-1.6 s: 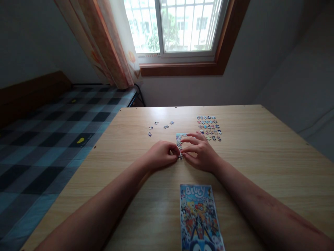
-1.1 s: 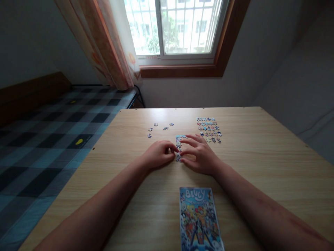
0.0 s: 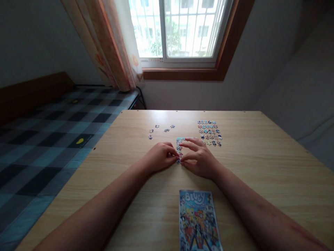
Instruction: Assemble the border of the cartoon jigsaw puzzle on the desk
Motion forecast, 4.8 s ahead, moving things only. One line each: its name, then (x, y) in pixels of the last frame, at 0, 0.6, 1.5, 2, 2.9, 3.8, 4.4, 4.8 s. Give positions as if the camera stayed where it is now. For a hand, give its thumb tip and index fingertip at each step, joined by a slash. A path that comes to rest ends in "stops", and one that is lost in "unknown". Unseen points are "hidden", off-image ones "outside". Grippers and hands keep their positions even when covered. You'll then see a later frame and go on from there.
left hand: (178, 158)/(180, 159) (177, 161)/(180, 159) (178, 163)/(180, 159) (176, 155)/(176, 155) (183, 158)/(171, 161) (127, 128)/(133, 133) (159, 138)/(158, 130) (168, 137)/(168, 130)
right hand: (182, 162)/(182, 163) (181, 162)/(183, 163) (182, 162)/(182, 162) (188, 151)/(188, 154) (193, 148)/(195, 154) (199, 144)/(198, 152) (199, 143)/(197, 151) (202, 141)/(200, 147)

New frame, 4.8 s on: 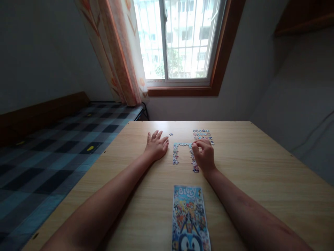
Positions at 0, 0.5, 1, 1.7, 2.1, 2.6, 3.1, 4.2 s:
small jigsaw puzzle piece: (171, 135) (172, 134) (172, 140) (171, 154) (173, 155) (173, 158) (174, 167) (175, 166)
left hand: (168, 143)/(168, 138) (173, 136)/(173, 135) (174, 138)/(172, 138) (172, 153)/(169, 153) (173, 155)/(171, 154) (174, 157)/(173, 156) (171, 157)/(173, 155) (170, 156)/(174, 155)
right hand: (195, 144)/(193, 150) (196, 143)/(194, 149) (196, 141)/(194, 148) (182, 153)/(182, 154) (175, 160)/(174, 161) (175, 159)/(174, 162) (177, 166)/(176, 170) (177, 159)/(178, 161)

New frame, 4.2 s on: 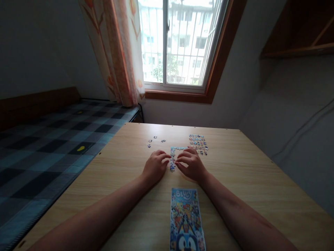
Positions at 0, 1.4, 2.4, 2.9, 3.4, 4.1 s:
left hand: (167, 160)/(171, 158) (87, 172)/(80, 179) (86, 174)/(81, 185) (117, 171)/(118, 160) (163, 153)/(164, 148) (168, 160)/(169, 152)
right hand: (175, 163)/(176, 165) (291, 191)/(295, 190) (300, 196)/(301, 202) (267, 188)/(263, 178) (198, 160)/(193, 154) (193, 163)/(190, 160)

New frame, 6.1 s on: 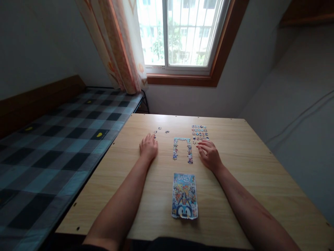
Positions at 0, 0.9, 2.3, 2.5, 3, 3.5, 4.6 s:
small jigsaw puzzle piece: (154, 137) (161, 150) (164, 150) (164, 151) (163, 151) (164, 151) (165, 153)
left hand: (155, 142)/(154, 135) (159, 152)/(159, 153) (162, 151)/(164, 148) (163, 151)/(165, 150) (163, 151)/(163, 149) (162, 152)/(163, 150) (163, 154)/(164, 152)
right hand: (199, 147)/(196, 147) (199, 149)/(195, 148) (198, 149)/(195, 150) (197, 149)/(194, 150) (197, 149)/(195, 152) (204, 159)/(202, 162) (205, 160)/(203, 162)

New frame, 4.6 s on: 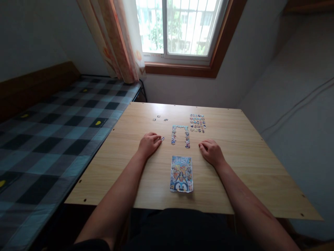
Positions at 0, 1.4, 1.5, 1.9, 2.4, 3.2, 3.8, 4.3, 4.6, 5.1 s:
small jigsaw puzzle piece: (162, 139) (165, 143) (165, 143) (171, 139) (173, 140) (172, 145) stops
left hand: (161, 140)/(162, 138) (164, 144)/(164, 144) (164, 144)/(164, 144) (169, 139)/(170, 139) (173, 142)/(173, 139) (166, 142)/(171, 140) (167, 143)/(172, 142) (167, 143)/(172, 142) (164, 143)/(171, 142) (163, 142)/(169, 140)
right hand: (200, 144)/(198, 147) (200, 145)/(198, 148) (200, 146)/(198, 148) (191, 145)/(187, 143) (177, 142)/(176, 141) (176, 145)/(175, 146) (175, 145)/(174, 145) (174, 145)/(172, 146) (181, 139)/(180, 139) (202, 130)/(201, 130)

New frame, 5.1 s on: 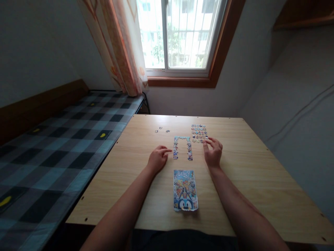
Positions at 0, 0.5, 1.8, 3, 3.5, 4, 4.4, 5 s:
small jigsaw puzzle piece: (157, 131) (157, 131) (159, 136) (161, 150) stops
left hand: (166, 154)/(172, 152) (165, 150)/(163, 144) (158, 137)/(161, 137) (161, 152)/(162, 149) (160, 152)/(161, 149) (159, 152)/(161, 146) (161, 152)/(163, 149) (162, 153)/(163, 153)

